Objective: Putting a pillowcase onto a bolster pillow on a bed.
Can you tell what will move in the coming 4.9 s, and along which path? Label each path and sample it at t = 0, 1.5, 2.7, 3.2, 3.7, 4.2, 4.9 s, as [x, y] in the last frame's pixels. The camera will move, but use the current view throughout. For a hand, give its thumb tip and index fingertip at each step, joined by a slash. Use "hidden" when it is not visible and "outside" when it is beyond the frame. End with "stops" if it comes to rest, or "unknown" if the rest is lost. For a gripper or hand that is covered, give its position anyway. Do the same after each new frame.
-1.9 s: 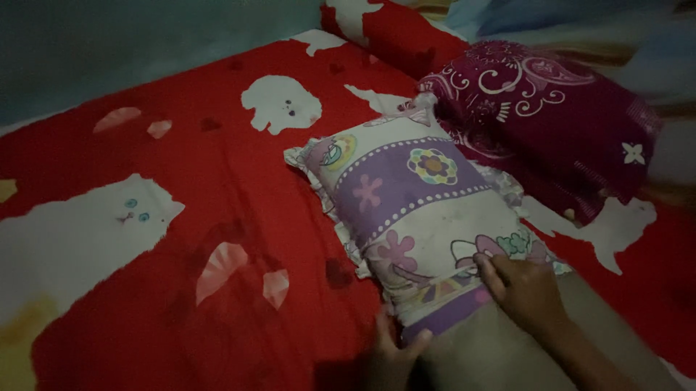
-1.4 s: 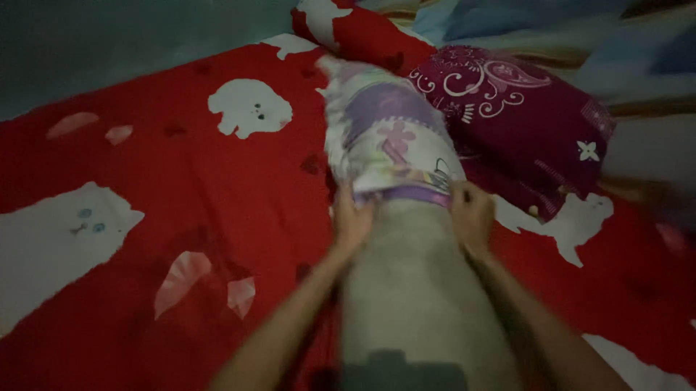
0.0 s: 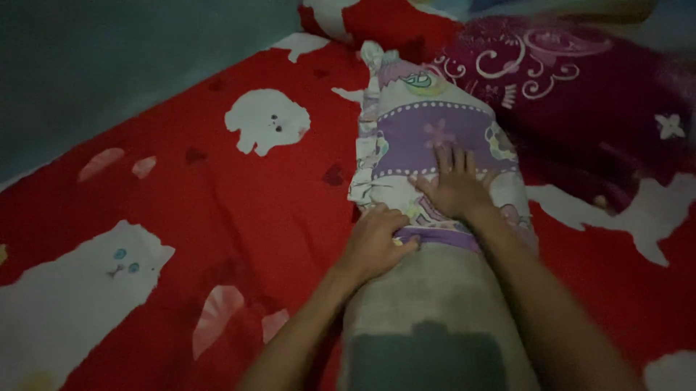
white and purple Hello Kitty pillowcase: [437, 152] [455, 195] [475, 226] [403, 206] [401, 208] [398, 210] [404, 222]
grey-beige bolster pillow: [430, 304] [418, 352] [391, 376] [416, 368] [395, 367] [382, 363] [380, 368]
left hand: [416, 245]/[407, 228] [446, 291]/[452, 259] [420, 311]/[400, 289] [391, 290]/[388, 273] [360, 257]/[369, 240] [307, 293]/[305, 283] [299, 312]/[300, 291]
right hand: [408, 181]/[436, 146] [449, 307]/[464, 291] [468, 359]/[471, 339] [466, 276]/[466, 251] [477, 318]/[469, 290] [478, 330]/[471, 299] [455, 352]/[481, 322]

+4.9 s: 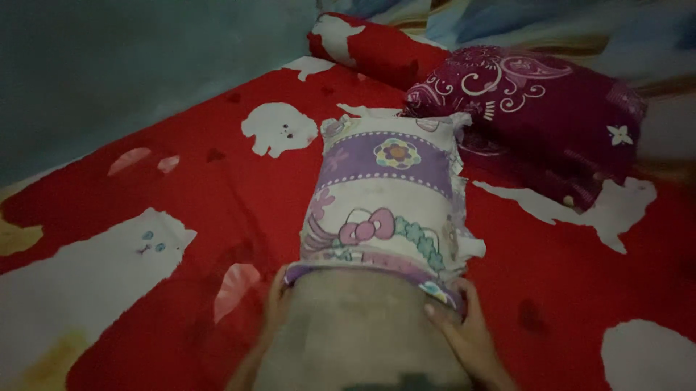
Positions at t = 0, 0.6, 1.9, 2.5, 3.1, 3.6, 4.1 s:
white and purple Hello Kitty pillowcase: [386, 201] [392, 178] [384, 187] [382, 202] [397, 210] [401, 208] [416, 217]
grey-beige bolster pillow: [364, 326] [423, 303] [425, 331] [445, 336] [451, 351] [454, 356] [454, 367]
left hand: [295, 283]/[296, 265] [347, 260]/[351, 239] [391, 275]/[396, 251] [395, 314]/[401, 291] [436, 321]/[442, 302] [421, 325]/[405, 325] [427, 335]/[410, 326]
right hand: [427, 303]/[451, 283] [475, 257]/[470, 242] [433, 278]/[433, 263] [484, 279]/[476, 254] [498, 287]/[488, 264] [505, 316]/[498, 301] [519, 350]/[513, 327]

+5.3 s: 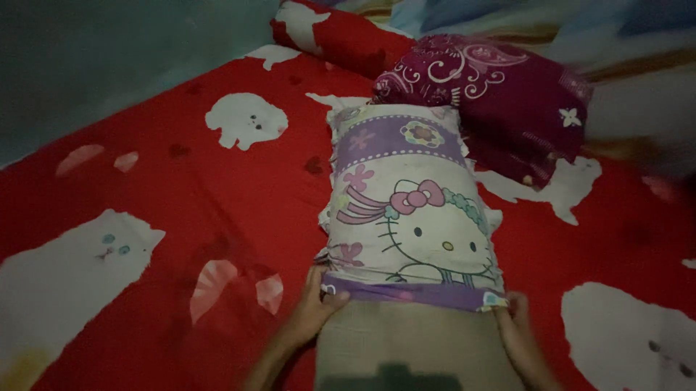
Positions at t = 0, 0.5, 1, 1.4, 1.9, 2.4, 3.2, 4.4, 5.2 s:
white and purple Hello Kitty pillowcase: [409, 201] [347, 117] [309, 100] [316, 114] [332, 133] [361, 116] [390, 135] [398, 142] [397, 154]
grey-beige bolster pillow: [413, 342] [436, 248] [434, 236] [431, 247] [444, 261] [474, 248] [468, 260] [454, 281] [457, 290]
left hand: [347, 291]/[337, 272] [365, 192]/[345, 178] [358, 166]/[347, 146] [372, 191]/[358, 166] [398, 213]/[393, 184] [395, 195]/[393, 169] [429, 179]/[428, 161] [401, 218]/[407, 203] [409, 247]/[404, 228]
right hand: [497, 299]/[501, 295] [463, 219]/[462, 208] [406, 161]/[398, 147] [401, 194]/[403, 171] [442, 205]/[436, 187] [487, 205]/[486, 178] [492, 207]/[500, 189] [474, 233]/[476, 220] [467, 236]/[461, 216]

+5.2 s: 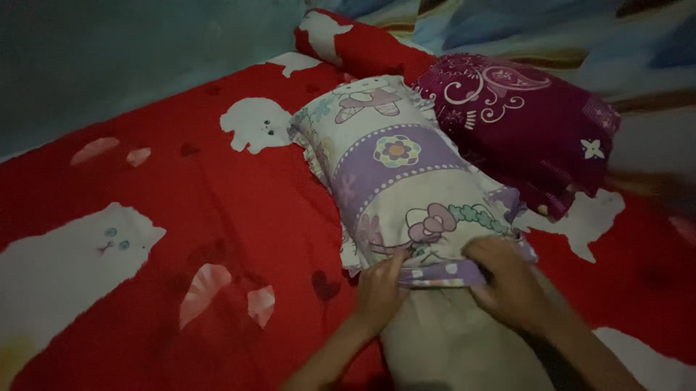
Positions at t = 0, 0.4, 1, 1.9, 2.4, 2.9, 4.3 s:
white and purple Hello Kitty pillowcase: [402, 179] [399, 185] [380, 177] [384, 190] [371, 192] [370, 190] [377, 178]
grey-beige bolster pillow: [457, 337] [437, 342] [413, 327] [468, 336] [431, 364] [467, 332] [437, 354]
left hand: [408, 281]/[404, 260] [377, 280]/[376, 264] [366, 246]/[368, 224] [355, 270]/[352, 257] [325, 300]/[322, 278] [344, 278]/[329, 259] [358, 263]/[362, 242]
right hand: [472, 278]/[467, 255] [455, 319]/[455, 271] [423, 289]/[458, 240] [377, 346]/[390, 289] [379, 326]/[382, 284] [369, 326]/[365, 282] [421, 287]/[423, 260]

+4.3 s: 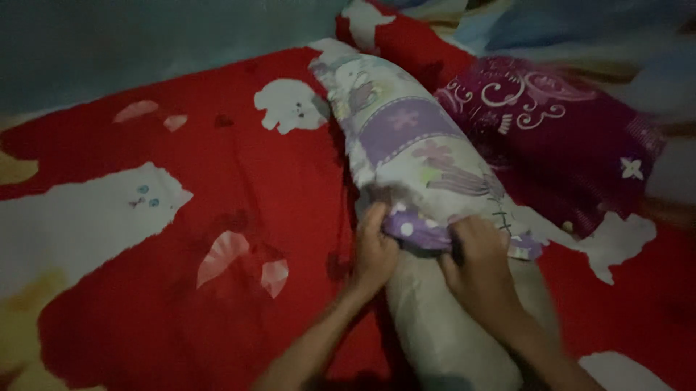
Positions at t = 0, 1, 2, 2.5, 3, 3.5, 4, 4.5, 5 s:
white and purple Hello Kitty pillowcase: [415, 152] [409, 146] [422, 154] [421, 145] [421, 161] [428, 154] [430, 147] [397, 137] [399, 159]
grey-beige bolster pillow: [451, 320] [443, 321] [470, 326] [458, 315] [466, 336] [480, 321] [476, 308] [444, 269] [417, 303]
left hand: [385, 231]/[391, 212] [419, 244]/[431, 210] [426, 260]/[443, 241] [437, 267]/[446, 231] [441, 281]/[452, 258] [445, 261]/[453, 250] [433, 226]/[443, 219] [391, 246]/[382, 206] [356, 252]/[354, 245]
right hand: [445, 257]/[451, 232] [454, 275]/[458, 232] [516, 309]/[499, 258] [497, 266]/[492, 247] [492, 305]/[493, 279] [515, 292]/[525, 262] [541, 291]/[536, 267] [459, 219]/[454, 206] [427, 286]/[419, 260]

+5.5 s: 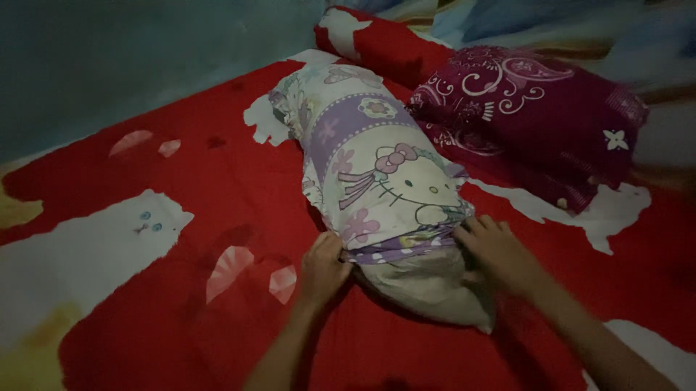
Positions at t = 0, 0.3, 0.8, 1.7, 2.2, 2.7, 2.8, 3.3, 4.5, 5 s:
white and purple Hello Kitty pillowcase: [372, 157] [370, 160] [367, 158] [374, 168] [360, 138] [361, 153] [359, 154] [355, 162] [378, 182] [379, 175]
grey-beige bolster pillow: [424, 285] [425, 288] [393, 295] [394, 298] [335, 245] [311, 269] [304, 268] [295, 270] [331, 298] [321, 281]
left hand: [349, 255]/[345, 244] [372, 278]/[361, 245] [342, 273]/[335, 247] [341, 287]/[332, 270] [423, 273]/[415, 208] [373, 261]/[378, 229] [365, 256]/[364, 236] [358, 260]/[357, 252] [399, 333]/[396, 317] [404, 256]/[416, 235]
right hand: [463, 281]/[453, 231] [463, 246]/[457, 229] [405, 260]/[406, 240] [440, 261]/[439, 254] [422, 215]/[429, 209] [398, 251]/[404, 242] [389, 259]/[394, 251] [387, 292]/[387, 277] [436, 319]/[419, 290] [433, 321]/[422, 286]

